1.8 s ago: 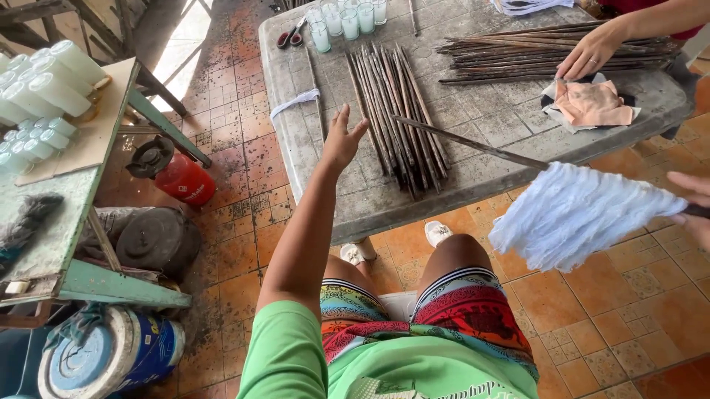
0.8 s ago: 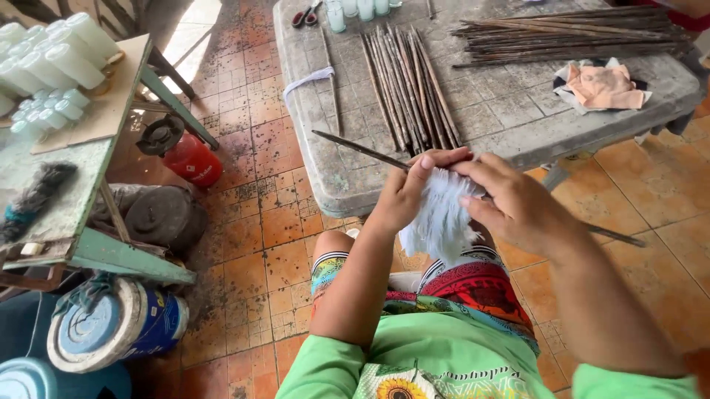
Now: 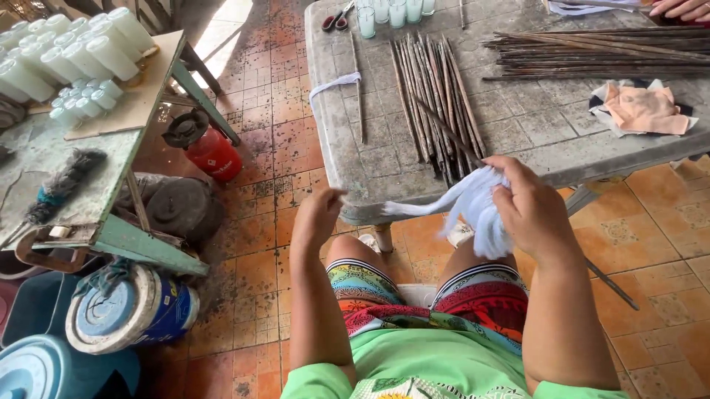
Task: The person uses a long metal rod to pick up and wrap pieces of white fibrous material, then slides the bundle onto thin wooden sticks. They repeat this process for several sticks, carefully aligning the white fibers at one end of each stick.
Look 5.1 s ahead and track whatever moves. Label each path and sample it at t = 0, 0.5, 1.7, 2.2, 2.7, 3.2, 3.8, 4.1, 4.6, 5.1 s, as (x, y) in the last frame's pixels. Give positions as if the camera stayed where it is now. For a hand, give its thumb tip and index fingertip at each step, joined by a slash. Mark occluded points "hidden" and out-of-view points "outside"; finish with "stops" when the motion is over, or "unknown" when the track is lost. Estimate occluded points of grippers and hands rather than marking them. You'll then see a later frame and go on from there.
long dark metal rod: (516, 195) (482, 203) (474, 213) (473, 213) stops
large bundle of white strings: (477, 208) (441, 239) (449, 244) (447, 243) (450, 245) stops
small bunch of white strings: hidden hidden (426, 204) (420, 187) (418, 194) stops
left hand: (340, 206)/(349, 196) (437, 191)/(437, 186) (430, 190)/(430, 191) (440, 207)/(437, 199) (430, 203)/(428, 199) (434, 201)/(434, 200) (434, 205)/(431, 204) (423, 190)/(423, 191) (435, 213)/(431, 209) (437, 214)/(433, 210)
right hand: (500, 190)/(490, 162) (458, 195)/(459, 182) (444, 207)/(444, 203) (445, 203)/(444, 199) (446, 207)/(446, 207) (447, 207)/(448, 210) (447, 209)/(452, 213) (439, 210)/(442, 212) (443, 212)/(444, 213) (445, 213)/(446, 215)

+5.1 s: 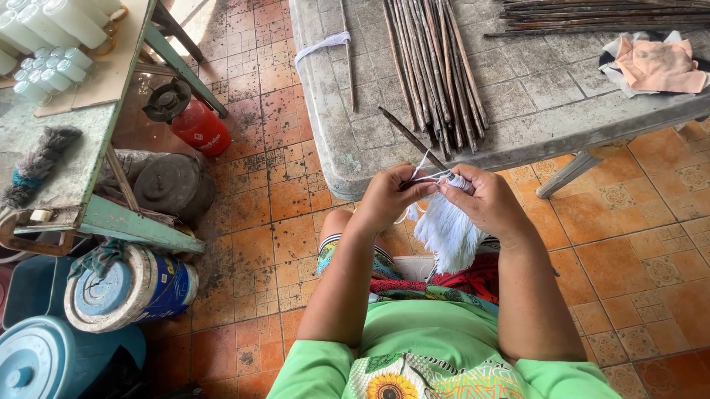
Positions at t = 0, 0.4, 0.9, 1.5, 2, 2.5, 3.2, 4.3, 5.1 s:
long dark metal rod: (467, 188) (472, 190) (470, 190) (475, 189) (473, 190) (474, 191) (472, 192) (472, 189) (542, 190)
large bundle of white strings: (448, 224) (450, 226) (448, 225) (450, 224) (448, 222) (450, 220) (447, 222) (453, 221) (494, 215)
small bunch of white strings: (415, 172) (405, 161) (417, 169) (415, 171) (419, 170) (420, 169) (418, 169) (421, 170) (479, 151)
left hand: (434, 189)/(430, 184) (407, 157)/(413, 163) (426, 180)/(427, 176) (433, 188)/(430, 183) (440, 193)/(435, 176) (434, 183)/(432, 181) (432, 182)/(430, 178) (418, 166)/(421, 167) (466, 152)/(470, 156)
right hand: (443, 188)/(444, 189) (445, 183)/(446, 186) (439, 181)/(443, 188) (450, 187)/(450, 167) (444, 181)/(445, 176) (444, 182)/(444, 174) (445, 184)/(446, 181) (445, 185)/(448, 183) (505, 182)/(511, 176)

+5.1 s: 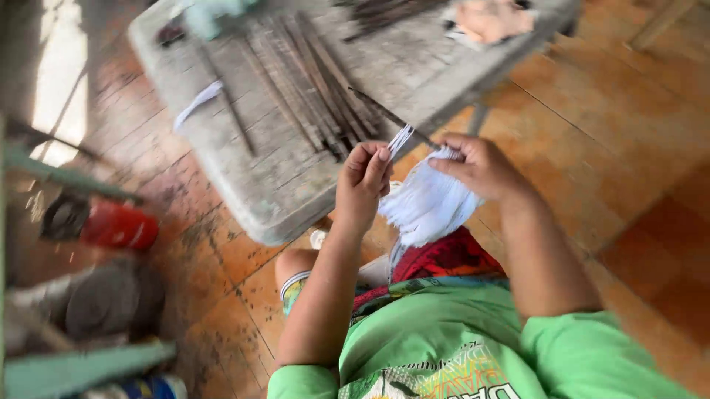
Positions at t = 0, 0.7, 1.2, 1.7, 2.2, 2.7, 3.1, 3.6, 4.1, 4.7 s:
long dark metal rod: (464, 164) (628, 162) (412, 177) (413, 178) (412, 180) (414, 181) (414, 181) (405, 184) stops
large bundle of white strings: (430, 199) (571, 209) (399, 215) (395, 204) (395, 210) (396, 211) (397, 210) (395, 216) stops
small bunch of white strings: (396, 146) (522, 136) (340, 169) (344, 168) (344, 170) (345, 170) (345, 171) (328, 174) (343, 181) (346, 179)
left hand: (385, 151)/(391, 153) (508, 141)/(513, 142) (332, 173)/(340, 174) (335, 176)/(341, 175) (341, 179)/(341, 179) (338, 176)/(340, 178) (343, 178)/(342, 181) (326, 171)/(334, 170) (366, 195)/(363, 192) (377, 191)/(370, 187)
right hand: (430, 166)/(434, 159) (575, 161)/(583, 164) (374, 179)/(377, 167) (376, 175)/(379, 168) (377, 176)/(379, 169) (379, 176)/(380, 168) (379, 177)/(380, 169) (378, 186)/(378, 182) stops

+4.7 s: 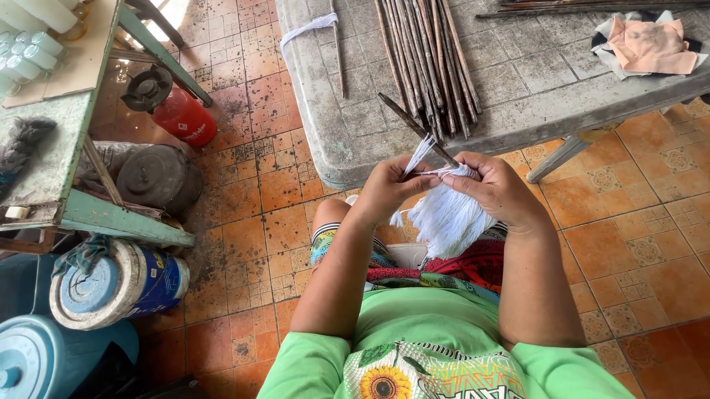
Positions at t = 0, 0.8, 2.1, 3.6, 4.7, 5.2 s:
small bunch of white strings: (415, 160) (421, 159) (415, 159) (426, 151) stops
left hand: (443, 180)/(436, 175) (446, 175)/(439, 176) (448, 193)/(443, 173) (446, 186)/(436, 173) (438, 166)/(435, 169) (446, 175)/(441, 169)
right hand: (443, 178)/(444, 174) (444, 177)/(448, 180) (454, 180)/(453, 162) (448, 167)/(447, 169) stops

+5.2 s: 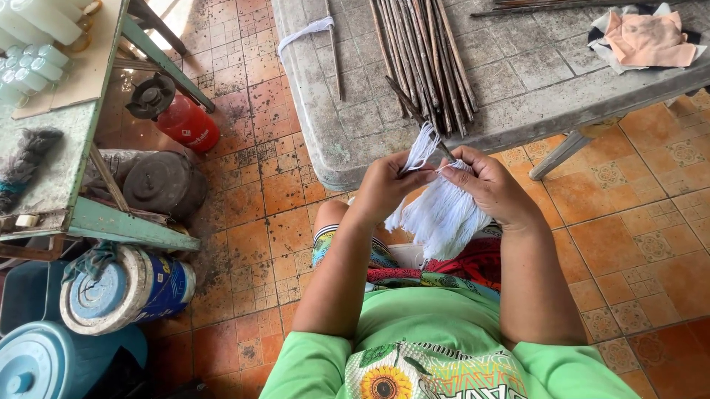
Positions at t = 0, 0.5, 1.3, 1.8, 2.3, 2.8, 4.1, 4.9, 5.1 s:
long dark metal rod: (470, 178) (471, 178) (471, 180) (471, 180) (472, 183) (477, 194) (480, 241) (483, 244) (485, 250)
large bundle of white strings: (446, 213) (448, 211) (448, 214) (450, 215) (452, 217) (456, 221) (458, 242) (458, 246) (455, 257)
thin wooden stick: (385, 48) (385, 48) (385, 48) (385, 48) (385, 48) (385, 48) (368, 52) (259, 151) (268, 162)
small bunch of white strings: (418, 152) (421, 151) (419, 154) (418, 155) (388, 154) (383, 181) (439, 165) (425, 163) (423, 165)
left hand: (442, 176)/(437, 170) (442, 178)/(437, 168) (437, 189)/(431, 176) (438, 178)/(431, 171) (389, 171)/(388, 172) (341, 150)/(363, 147) (388, 112)/(382, 113) (242, 204)/(249, 176) (219, 189)/(211, 198)
right hand: (444, 168)/(443, 170) (449, 172)/(447, 170) (446, 174)/(446, 173) (441, 177)/(442, 171) (442, 163)/(436, 174) (421, 175)/(429, 190) (464, 173)/(456, 148) (459, 161)/(426, 133) (461, 167)/(417, 142)

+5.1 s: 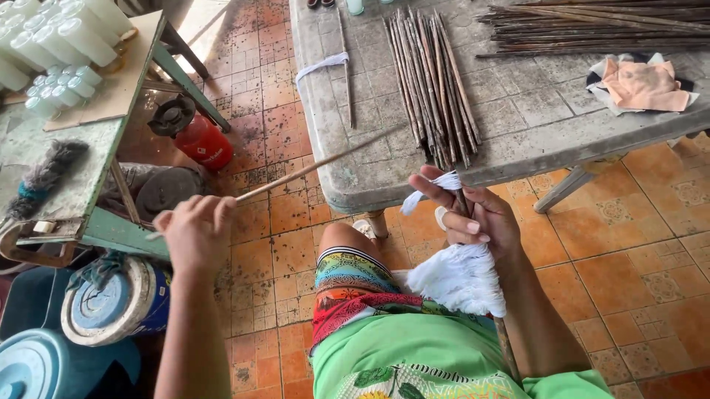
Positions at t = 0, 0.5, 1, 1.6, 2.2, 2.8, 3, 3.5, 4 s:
long dark metal rod: (488, 273) (489, 280) (485, 286) (466, 266) (469, 267) (470, 260) (466, 261) (459, 271) (427, 256)
large bundle of white strings: (458, 278) (466, 289) (463, 295) (453, 288) (448, 292) (448, 285) (446, 287) (443, 290) (402, 255)
thin wooden stick: (283, 180) (274, 187) (271, 178) (453, 182) (221, 69) (329, 72) (332, 74) (337, 77) (337, 77)
small bunch of white strings: (430, 188) (433, 203) (424, 212) (405, 217) (179, 76) (295, 75) (305, 71) stops
left hand: (235, 202)/(226, 211) (201, 165)/(188, 208) (189, 140)/(180, 170) (340, 235)/(352, 233) (234, 88)/(229, 80) (332, 96)/(332, 97) (339, 105)/(336, 98) (358, 85)/(346, 72) (312, 144)/(328, 167)
right hand: (466, 192)/(425, 167) (468, 194)/(424, 185) (455, 196)/(412, 192) (475, 173)/(404, 181) (468, 184)/(428, 170) (475, 188)/(441, 177) (468, 189)/(431, 174) (456, 193)/(425, 182) (435, 197)/(422, 185)

